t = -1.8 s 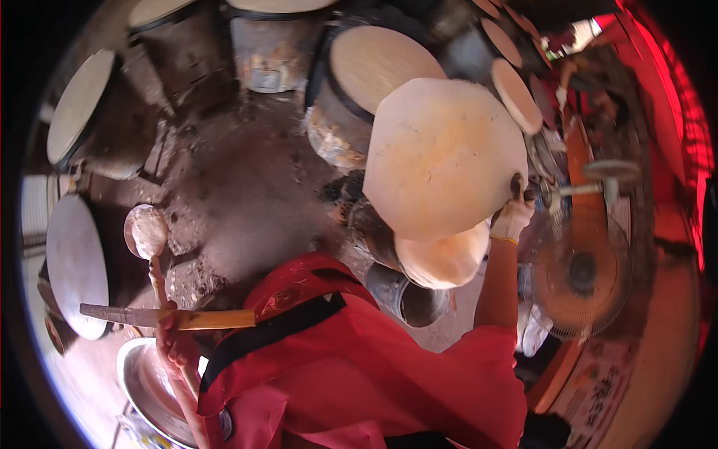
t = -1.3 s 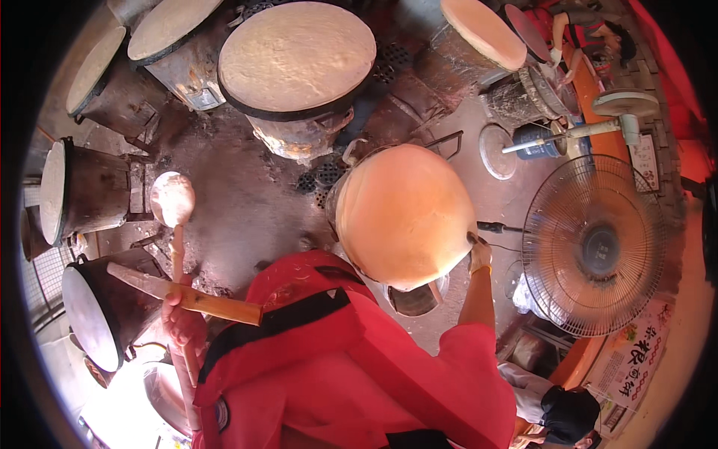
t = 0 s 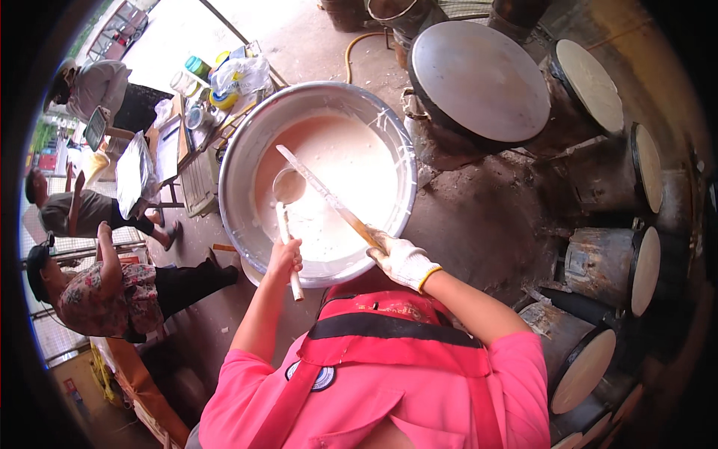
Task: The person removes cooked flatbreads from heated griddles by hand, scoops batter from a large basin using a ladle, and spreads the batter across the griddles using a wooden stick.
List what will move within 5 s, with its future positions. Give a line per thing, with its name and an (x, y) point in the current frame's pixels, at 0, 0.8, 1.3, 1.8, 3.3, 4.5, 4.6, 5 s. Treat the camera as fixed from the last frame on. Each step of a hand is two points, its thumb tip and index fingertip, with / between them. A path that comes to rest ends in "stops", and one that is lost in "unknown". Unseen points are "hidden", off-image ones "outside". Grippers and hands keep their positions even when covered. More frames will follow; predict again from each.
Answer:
metal ladle with pale handle: (284, 224) (338, 209) (339, 184) (278, 209) (528, 57) (452, 40) (447, 43) (418, 39)
long flat wooden spreading stick: (333, 202) (375, 221) (382, 189) (411, 102) (547, 75) (509, 61) (498, 57) (512, 52)
left hand: (302, 241)/(297, 243) (344, 208)/(336, 221) (352, 188)/(350, 205) (301, 220)/(295, 220) (536, 75)/(529, 72) (470, 62)/(461, 57) (466, 64)/(458, 58) (445, 62)/(433, 57)
right hand: (372, 251)/(371, 229) (411, 260)/(405, 245) (462, 266)/(450, 232) (461, 253)/(458, 206) (563, 146)/(556, 145) (528, 113)/(524, 103) (525, 109)/(521, 96) (539, 103)/(531, 97)

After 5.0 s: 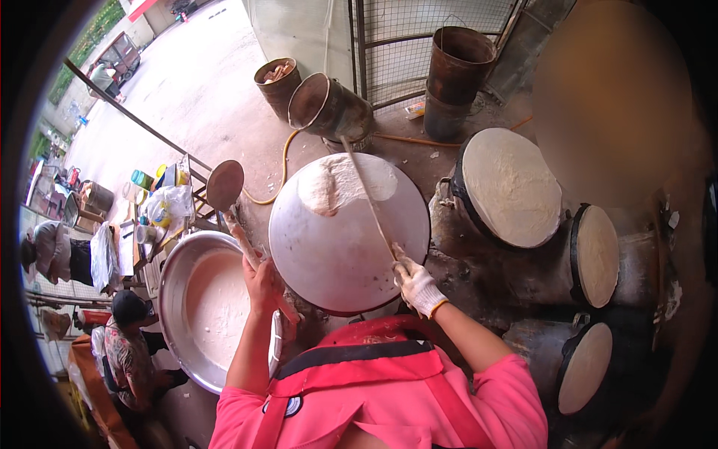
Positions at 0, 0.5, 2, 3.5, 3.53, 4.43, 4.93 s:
metal ladle with pale handle: (242, 239) (254, 273) (269, 329) (266, 347) (263, 352) (266, 376) (291, 376)
long flat wooden spreading stick: (371, 204) (368, 198) (347, 250) (335, 281) (330, 290) (396, 288) (415, 289)
left hand: (269, 259)/(260, 254) (285, 282)/(275, 281) (290, 318)/(283, 324) (286, 340)/(278, 342) (283, 345)/(275, 347) (286, 371)/(278, 372) (308, 369)/(302, 373)
right hand: (393, 271)/(391, 257) (409, 246)/(400, 232) (421, 235)/(404, 234) (410, 323)/(397, 300) (396, 329)/(384, 306) (439, 340)/(434, 318) (462, 332)/(458, 314)

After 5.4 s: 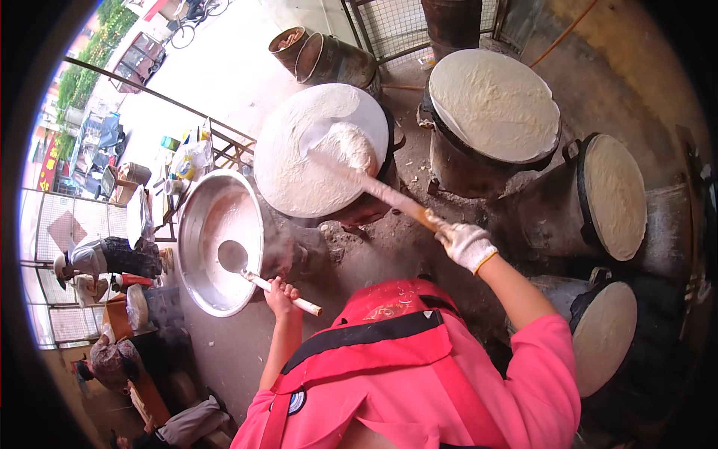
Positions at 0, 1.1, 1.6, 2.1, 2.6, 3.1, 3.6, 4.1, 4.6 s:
metal ladle with pale handle: (261, 282) (275, 260) (283, 239) (288, 222) (273, 190) (248, 205) (201, 264) (169, 256) (285, 208)
long flat wooden spreading stick: (376, 187) (365, 106) (343, 140) (330, 139) (358, 138) (315, 129) (310, 170) (296, 198) (303, 171)
left hand: (278, 275)/(275, 280) (296, 262)/(289, 263) (305, 245)/(298, 243) (312, 228)/(305, 226) (286, 190)/(284, 193) (246, 216)/(244, 219) (217, 268)/(212, 267) (187, 267)/(185, 258) (284, 217)/(283, 221)
right hand: (438, 234)/(430, 210) (391, 156)/(391, 139) (371, 190)/(371, 173) (370, 175)/(365, 160) (399, 194)/(393, 181) (368, 182)/(362, 167) (371, 197)/(359, 179) (342, 239)/(339, 216) (338, 245)/(348, 212)

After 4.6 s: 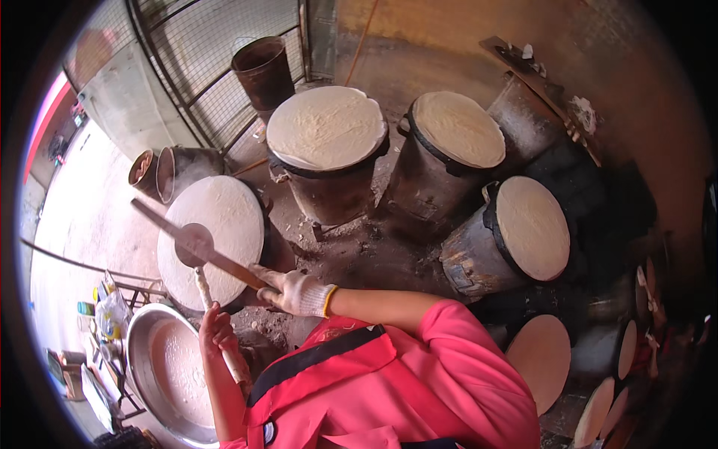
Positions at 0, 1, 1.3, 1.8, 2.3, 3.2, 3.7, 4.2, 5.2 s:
metal ladle with pale handle: (206, 297) (337, 143) (355, 161) (411, 269) (470, 404) (294, 424) (163, 403) (185, 401) (120, 425)
long flat wooden spreading stick: (204, 249) (330, 159) (340, 177) (386, 276) (450, 413) (278, 426) (187, 380) (180, 383) (150, 411)
large round flatbread: (459, 129) (479, 102) (563, 161) outside outside outside hidden hidden hidden
left hand: (210, 306)/(212, 309) (330, 157)/(341, 153) (343, 176)/(355, 174) (390, 274)/(403, 282) (451, 406)/(459, 415) (298, 438)/(295, 436) (176, 410)/(172, 408) (194, 413)/(191, 410) (124, 425)/(125, 431)
right hand: (263, 294)/(254, 265) (500, 131)/(506, 130) (596, 198)/(595, 201) outside outside outside/(350, 441) (221, 425)/(217, 407) (212, 418)/(210, 405) (219, 444)/(199, 427)

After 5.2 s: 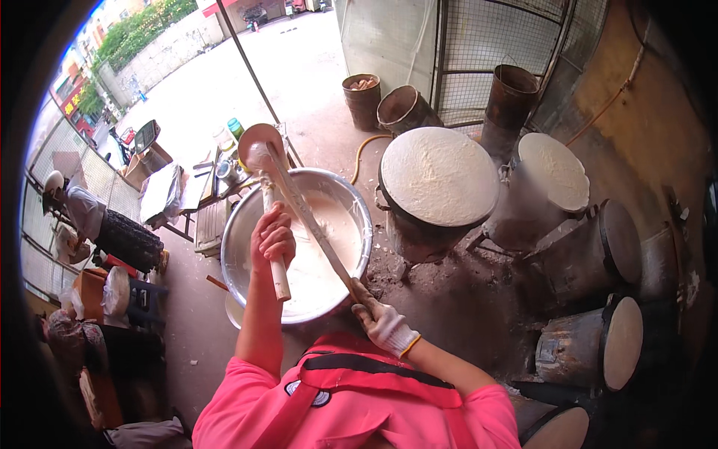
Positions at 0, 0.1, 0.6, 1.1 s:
metal ladle with pale handle: (268, 202) (249, 184) (268, 228) (229, 215)
long flat wooden spreading stick: (315, 228) (307, 214) (371, 176) (367, 199)
left hand: (273, 208)/(270, 212) (254, 196)/(253, 194) (267, 237)/(265, 239) (234, 228)/(233, 224)
right hand: (357, 308)/(357, 280) (355, 299)/(354, 271) (371, 263)/(378, 246) (368, 271)/(370, 268)

